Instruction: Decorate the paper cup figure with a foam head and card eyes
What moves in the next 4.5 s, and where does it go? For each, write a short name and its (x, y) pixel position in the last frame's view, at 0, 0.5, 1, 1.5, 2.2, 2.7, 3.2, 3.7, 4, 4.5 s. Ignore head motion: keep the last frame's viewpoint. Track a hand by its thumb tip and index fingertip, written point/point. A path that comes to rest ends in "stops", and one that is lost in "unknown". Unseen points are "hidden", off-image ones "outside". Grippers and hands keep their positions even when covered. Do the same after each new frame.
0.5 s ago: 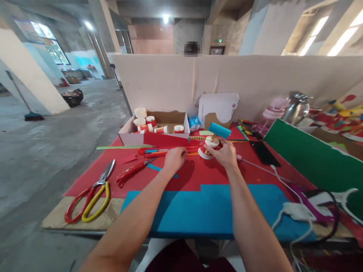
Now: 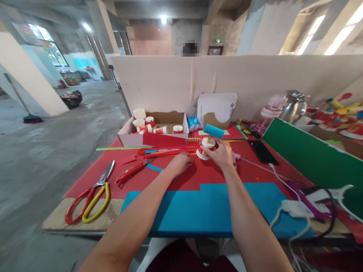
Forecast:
red and white paper cup figure with blue foam roll head: (206, 146) (203, 148) (198, 151) (203, 146) (207, 144) (211, 143) (209, 144) stops
left hand: (191, 163)/(194, 165) (186, 161)/(188, 164) (150, 203)/(160, 204) (176, 169)/(187, 162) (193, 180)/(208, 174) (198, 167)/(209, 161) unknown
right hand: (203, 146)/(209, 142) (198, 149)/(205, 144) (193, 154)/(199, 147) (197, 148)/(205, 142) (201, 144)/(209, 141) (206, 142)/(214, 140) (204, 143)/(210, 142) stops

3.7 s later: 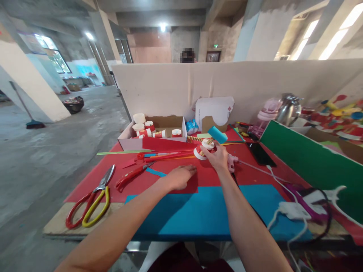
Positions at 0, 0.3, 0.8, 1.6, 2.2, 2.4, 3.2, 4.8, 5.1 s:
red and white paper cup figure with blue foam roll head: (206, 147) (206, 147) (206, 147) (204, 148) (203, 148) (202, 149) (202, 149) (197, 154) (194, 158)
left hand: (184, 176)/(196, 170) (193, 184)/(206, 177) (191, 170)/(198, 166) (183, 178)/(196, 170) (182, 172)/(194, 166) (184, 173)/(196, 168) (180, 177)/(191, 170) (170, 189)/(168, 196) unknown

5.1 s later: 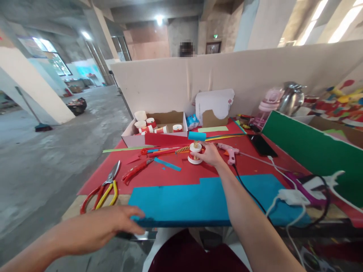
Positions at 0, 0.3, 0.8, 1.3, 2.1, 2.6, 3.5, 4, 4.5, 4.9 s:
right hand: (191, 153)/(195, 146) (192, 155)/(194, 146) (208, 140)/(208, 139) (204, 139)/(204, 141) (196, 148)/(201, 140) (196, 146)/(198, 140) (196, 145)/(196, 144) (194, 147)/(196, 143) unknown

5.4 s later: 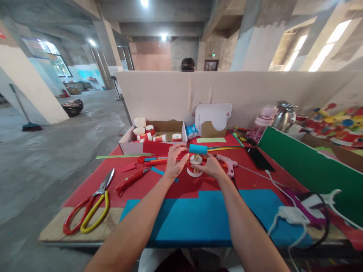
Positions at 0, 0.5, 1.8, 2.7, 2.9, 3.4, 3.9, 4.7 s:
right hand: (191, 165)/(195, 156) (194, 157)/(194, 156) (204, 152)/(202, 149) (201, 151)/(201, 154) (201, 151)/(202, 154) (195, 156)/(197, 151) (194, 157)/(195, 154) (195, 157)/(195, 156)

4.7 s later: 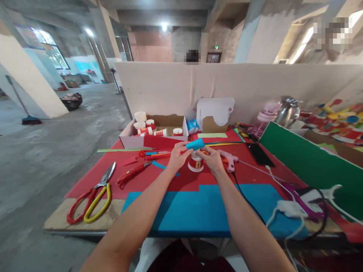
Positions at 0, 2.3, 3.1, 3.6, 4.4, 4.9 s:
left hand: (192, 150)/(194, 148) (182, 145)/(184, 147) (182, 146)/(185, 147) (182, 146)/(185, 148) (174, 142)/(178, 143) (172, 141)/(176, 142)
right hand: (196, 151)/(197, 151) (229, 140)/(220, 149) (194, 162)/(198, 151) (193, 159)/(197, 153) (214, 152)/(216, 154) (189, 176)/(197, 188)

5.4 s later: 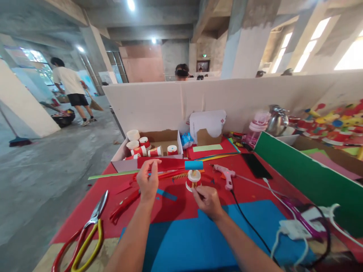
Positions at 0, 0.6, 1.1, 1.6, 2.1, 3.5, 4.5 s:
small red foam strip: (124, 188) (124, 188) (124, 188) (124, 188) (125, 184) (181, 210) (140, 187)
left hand: (154, 162)/(159, 161) (169, 198)/(171, 200) (170, 196)/(171, 197) (168, 192)/(169, 193) (122, 187)/(123, 184) (182, 198)/(179, 204) (138, 179)/(141, 183)
right hand: (193, 189)/(198, 202) (187, 198)/(194, 210) (186, 201)/(194, 211) (186, 201)/(194, 211) (185, 202)/(195, 211) (182, 208)/(188, 213) (183, 205)/(188, 213)

